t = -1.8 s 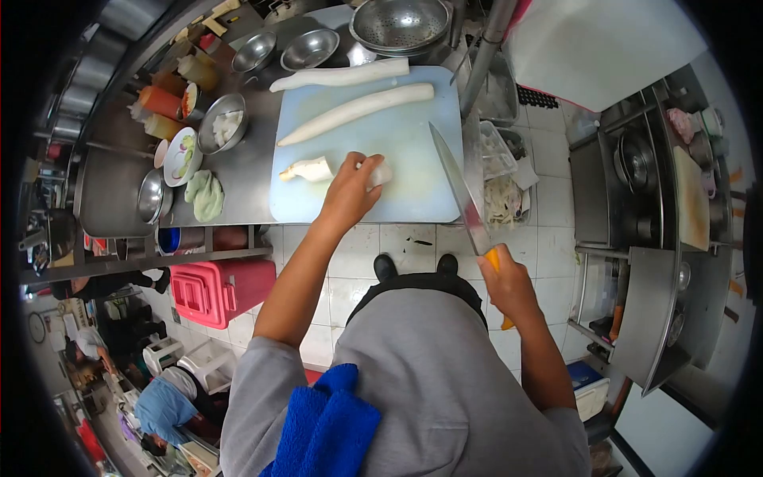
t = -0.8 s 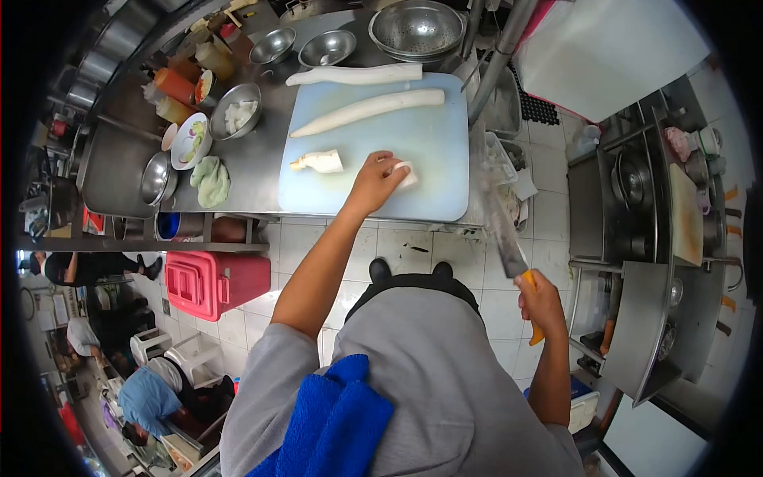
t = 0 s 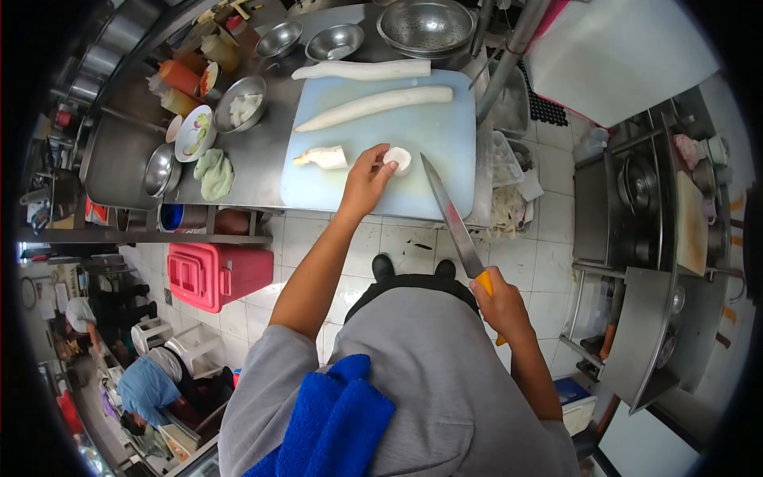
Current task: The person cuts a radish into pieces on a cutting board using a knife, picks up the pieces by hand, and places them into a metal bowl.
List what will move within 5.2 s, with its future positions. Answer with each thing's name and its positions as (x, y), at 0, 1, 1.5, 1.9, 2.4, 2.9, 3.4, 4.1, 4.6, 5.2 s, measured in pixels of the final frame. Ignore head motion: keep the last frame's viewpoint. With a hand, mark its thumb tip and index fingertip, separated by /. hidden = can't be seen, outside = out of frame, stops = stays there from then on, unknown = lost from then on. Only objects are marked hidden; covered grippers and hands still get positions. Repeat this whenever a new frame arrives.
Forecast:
chef's knife with yellow handle: (461, 241) (454, 227) (451, 230) (450, 229) (448, 229) (443, 223) (455, 229) (463, 239) (459, 235) (454, 226)
short white radish chunk: (397, 161) (410, 174) (410, 176) (408, 177) (410, 176) (409, 176) (409, 176) (399, 166) stops
left hand: (396, 164)/(388, 144) (415, 184)/(416, 168) stops
right hand: (473, 280)/(484, 278) (470, 282)/(483, 269) (470, 288)/(483, 277) (468, 290)/(482, 283) (466, 291)/(479, 287) (459, 278)/(472, 277) (466, 261)/(478, 259) (473, 277)/(483, 269) (470, 275)/(481, 267) (467, 274)/(481, 267)

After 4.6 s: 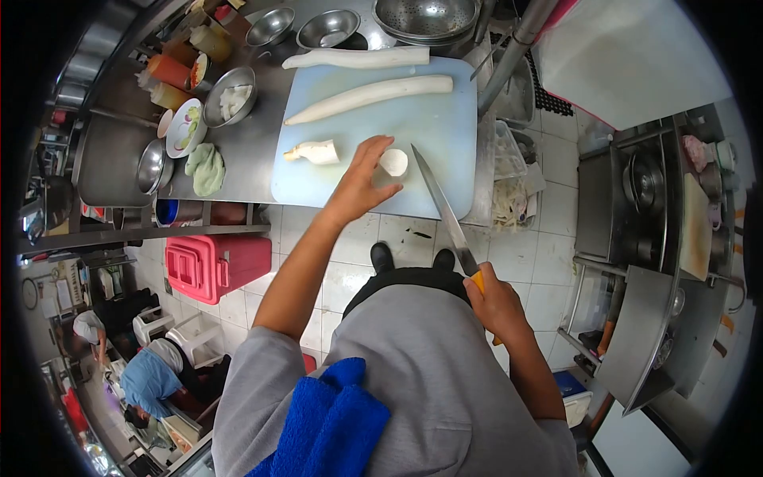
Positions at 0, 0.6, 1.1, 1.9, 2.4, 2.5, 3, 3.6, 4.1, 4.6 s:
chef's knife with yellow handle: (457, 236) (451, 228) (445, 225) (435, 227) (430, 215) (429, 214) (440, 225) (478, 241) (475, 243) (467, 252)
short white radish chunk: (393, 163) (393, 162) (396, 164) (396, 166) (396, 165) (396, 165) (396, 164) (374, 179) (390, 172) (390, 175)
right hand: (466, 279)/(479, 270) (462, 279)/(478, 271) (460, 283)/(475, 272) (448, 293)/(462, 289) (441, 275)/(453, 268) (440, 272)/(452, 262) (447, 254)/(458, 254) (493, 263)/(489, 274) (481, 271)/(481, 280) (473, 280)/(475, 288)

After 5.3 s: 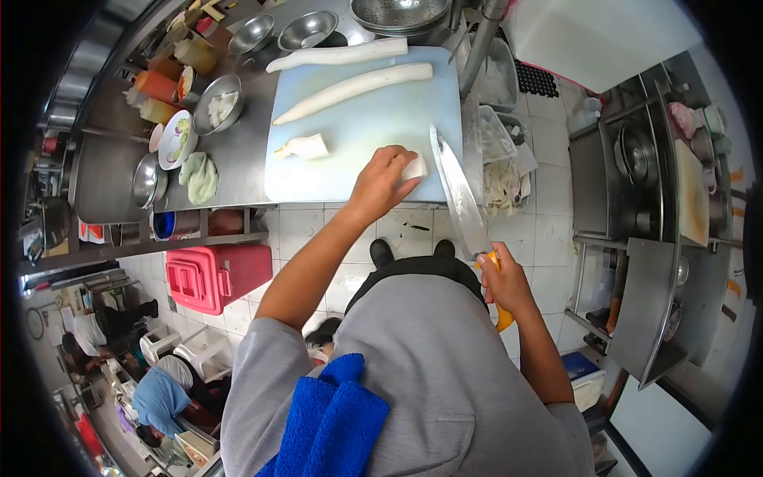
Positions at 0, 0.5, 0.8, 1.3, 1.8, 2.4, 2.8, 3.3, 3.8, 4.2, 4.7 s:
chef's knife with yellow handle: (470, 224) (469, 224) (467, 227) (470, 229) (469, 230) (462, 227) (455, 219) (448, 214) (444, 208) (439, 204) (492, 221)
right hand: (481, 254)/(484, 249) (486, 252)/(487, 222) (485, 258)/(485, 227) (488, 263)/(488, 230) (486, 265)/(488, 232) (479, 264)/(482, 231) (470, 253)/(476, 221) (462, 248)/(469, 217) (453, 238)/(462, 206) (447, 229)/(456, 199) (501, 250)/(507, 221)

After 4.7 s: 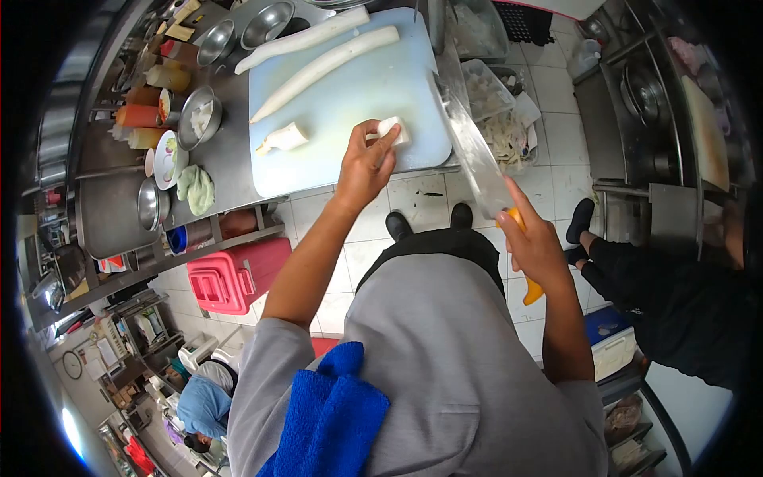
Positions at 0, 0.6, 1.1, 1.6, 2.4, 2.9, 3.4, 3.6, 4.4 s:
chef's knife with yellow handle: (486, 181) (472, 193) (469, 196) (470, 206) (455, 186) (460, 181) (494, 197) (497, 199) (478, 215)
short white radish chunk: (393, 132) (407, 150) (413, 141) (413, 140) (411, 139) (414, 140) (417, 141) (417, 141) (403, 137)
small white radish wedge: hidden hidden hidden hidden hidden hidden (387, 117) (457, 83) hidden
left hand: (398, 152)/(404, 126) (393, 158)/(412, 129) (414, 155)/(419, 129) (413, 157)/(420, 130) (413, 156)/(422, 129) (412, 157)/(418, 128) (400, 122)/(385, 95) (454, 95)/(442, 62) (388, 153)/(413, 121)
right hand: (501, 213)/(505, 178) (484, 228)/(494, 203) (481, 241)/(497, 228) (480, 251)/(496, 238) (464, 226)/(483, 220) (470, 218)/(490, 210) (503, 237)/(514, 239) (503, 240)/(514, 242) (493, 243)/(499, 241)

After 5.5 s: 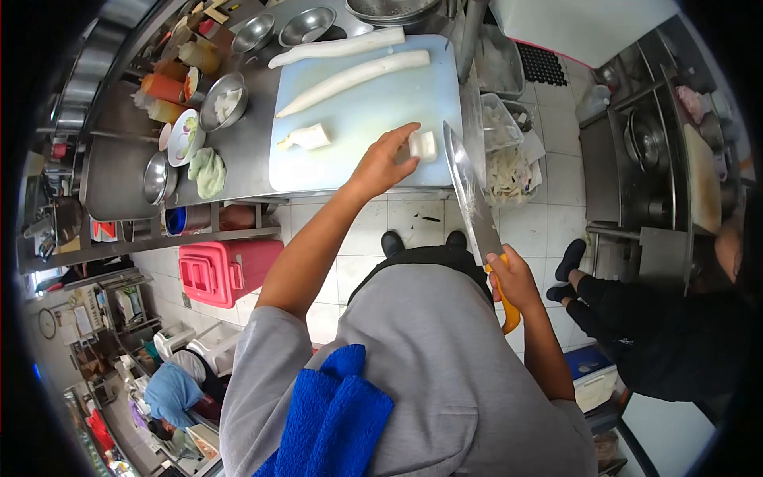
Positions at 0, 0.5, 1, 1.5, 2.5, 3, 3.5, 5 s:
chef's knife with yellow handle: (480, 224) (479, 227) (480, 226) (480, 222) (482, 224) (484, 230) hidden (505, 231)
short white radish chunk: (422, 144) (420, 140) (420, 144) (411, 148) (430, 141) (430, 126) (430, 129) (434, 148)
left hand: (416, 157)/(418, 121) (408, 136)/(412, 125) (408, 140)/(412, 127) (385, 168)/(377, 135) (419, 151)/(430, 121) (413, 123)/(428, 120) (416, 107)/(431, 119) (433, 166)/(431, 126)

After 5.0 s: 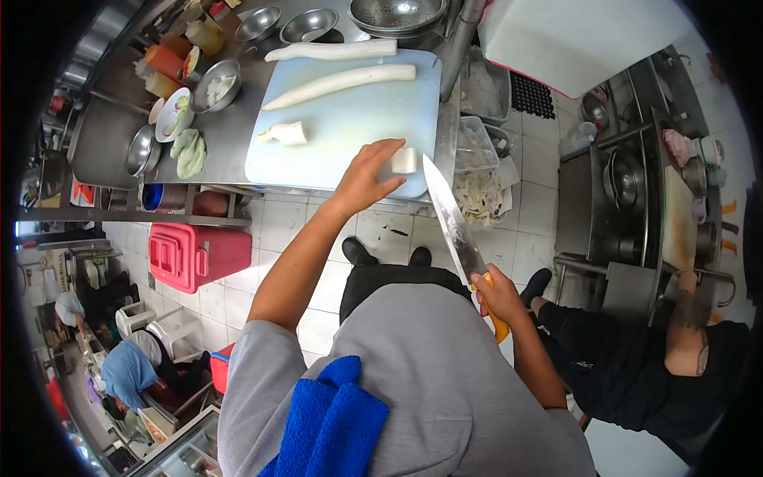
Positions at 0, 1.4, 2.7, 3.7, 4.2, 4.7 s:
chef's knife with yellow handle: (464, 248) (466, 242) (465, 244) (469, 244) (459, 239) (449, 240)
short white radish chunk: (404, 160) (407, 136) (409, 141) (408, 162) (409, 157) (400, 162)
left hand: (400, 177)/(403, 138) (405, 145)/(398, 120) (403, 151)/(399, 126) (404, 179)/(416, 148) (405, 179)/(430, 152) (399, 179)/(420, 157)
right hand: (472, 272)/(478, 281) (475, 267)/(482, 276) (473, 269)/(480, 279) (476, 267)/(478, 274) (468, 259)/(469, 267) (461, 260)/(460, 263)

